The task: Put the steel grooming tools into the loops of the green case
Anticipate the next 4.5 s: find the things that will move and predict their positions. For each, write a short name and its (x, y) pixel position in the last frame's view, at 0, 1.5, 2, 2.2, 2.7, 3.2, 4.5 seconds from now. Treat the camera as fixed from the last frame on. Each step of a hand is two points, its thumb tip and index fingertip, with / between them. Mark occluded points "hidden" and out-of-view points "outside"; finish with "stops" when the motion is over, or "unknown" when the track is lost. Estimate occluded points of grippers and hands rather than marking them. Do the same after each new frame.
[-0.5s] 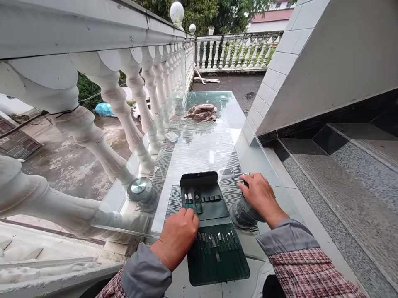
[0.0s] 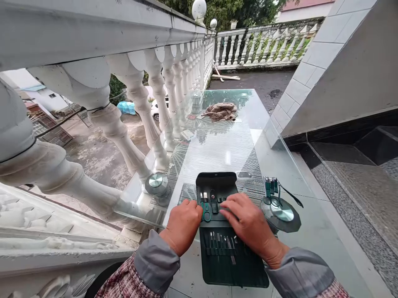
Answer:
green tool case: (226, 230) (226, 230) (224, 233) (225, 236) (231, 242) (231, 249) (230, 227)
small green-handled scissors: (206, 212) hidden (214, 210) (215, 221) (225, 231) (223, 228) (265, 205)
left hand: (195, 215)/(195, 218) (199, 222)/(200, 228) (207, 228)/(207, 232) (207, 229)/(204, 226) (207, 237)/(205, 221) (208, 224)/(210, 222) (208, 226)/(208, 218)
right hand: (224, 208)/(222, 208) (209, 222)/(214, 228) (217, 227)/(220, 238) (219, 231)/(222, 240) (237, 252)/(229, 247) (228, 243)/(225, 243) (272, 211)/(270, 210)

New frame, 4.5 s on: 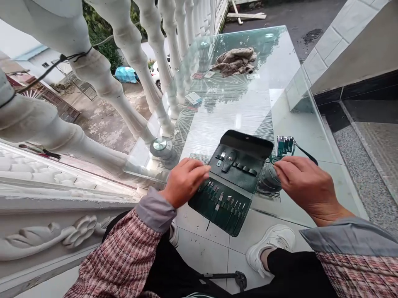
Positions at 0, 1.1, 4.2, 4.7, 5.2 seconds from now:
green tool case: (231, 182) (233, 179) (232, 172) stops
thin dark green pick: (209, 223) hidden hidden (252, 181) (277, 197)
left hand: (209, 180)/(210, 174) (219, 221)/(207, 220) (206, 249)/(208, 237) (236, 243)/(247, 234) (236, 167)/(240, 163)
right hand: (279, 166)/(276, 166) (246, 198)/(238, 193) unknown

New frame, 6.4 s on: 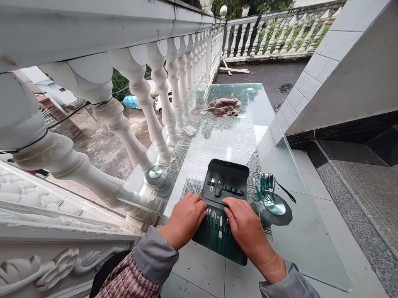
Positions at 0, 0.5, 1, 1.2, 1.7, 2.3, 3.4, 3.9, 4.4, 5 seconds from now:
flat steel-tipped tweezers: (212, 185) (212, 187) (208, 190) (207, 191) (210, 191) (260, 187) (260, 191) (262, 193) (265, 194) (251, 182)
left hand: (206, 212)/(205, 212) (210, 202)/(213, 201) (204, 193)/(203, 194) (199, 193)/(201, 195) (203, 192)/(205, 194) (222, 204)/(224, 193) (212, 215)/(215, 209) (214, 217)/(216, 212) (211, 214)/(212, 209) (202, 236)/(203, 210)
right hand: (228, 208)/(222, 200) (226, 209)/(219, 205) (226, 209)/(218, 203) (226, 209)/(218, 204) (227, 206)/(219, 201) (258, 190)/(258, 187) (266, 195)/(261, 191) (265, 195)/(262, 197) (260, 191)/(260, 190) (266, 203)/(266, 206)

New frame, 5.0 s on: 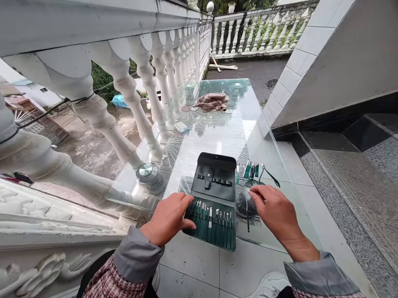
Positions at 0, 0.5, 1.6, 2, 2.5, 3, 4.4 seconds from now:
slim green-handled manicure tool: (231, 229) (231, 229) (231, 229) (231, 223) (233, 222) (237, 226) (245, 216)
left hand: (192, 228)/(192, 203) (201, 244)/(207, 200) (204, 233)/(213, 223) (207, 234)/(213, 224) stops
right hand: (251, 192)/(251, 194) (245, 204)/(244, 207) (240, 243)/(225, 230) (236, 241)/(222, 228) (232, 242)/(225, 230) (234, 255)/(222, 243) (233, 241)/(221, 229)

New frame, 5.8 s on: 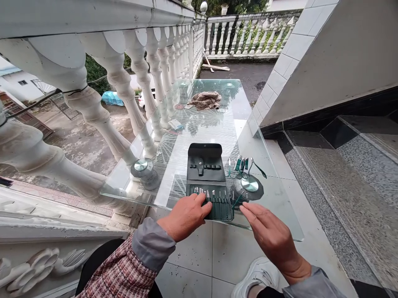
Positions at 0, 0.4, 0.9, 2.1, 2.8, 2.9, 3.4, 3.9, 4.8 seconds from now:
slim green-handled manicure tool: hidden hidden (226, 205) (226, 205) (223, 200) (223, 201) (224, 202) (226, 207) (234, 206)
left hand: (200, 217)/(205, 211) (200, 215)/(206, 210) (201, 216)/(206, 210) (199, 217)/(204, 208) (198, 212)/(203, 210) (199, 212)/(204, 209) (198, 211)/(202, 210) (198, 212)/(203, 210) (195, 211)/(204, 209)
right hand: (252, 220)/(239, 209) (254, 211)/(241, 197) (249, 210)/(233, 199) (233, 218)/(232, 201) (225, 220)/(220, 207) (222, 224)/(215, 212) (227, 226)/(215, 215) (229, 233)/(216, 226) (251, 215)/(239, 213)

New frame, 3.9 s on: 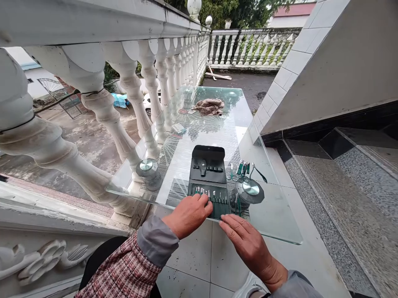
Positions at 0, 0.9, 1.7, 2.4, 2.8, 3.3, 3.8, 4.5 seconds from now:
slim green-handled manicure tool: (229, 207) (237, 206) stops
right hand: (232, 232)/(219, 225) (252, 216)/(241, 214) (240, 211)/(245, 198) (221, 223)/(212, 212) (225, 230)/(213, 225) (229, 212)/(223, 219) (224, 214)/(219, 220) (214, 223)/(217, 228)

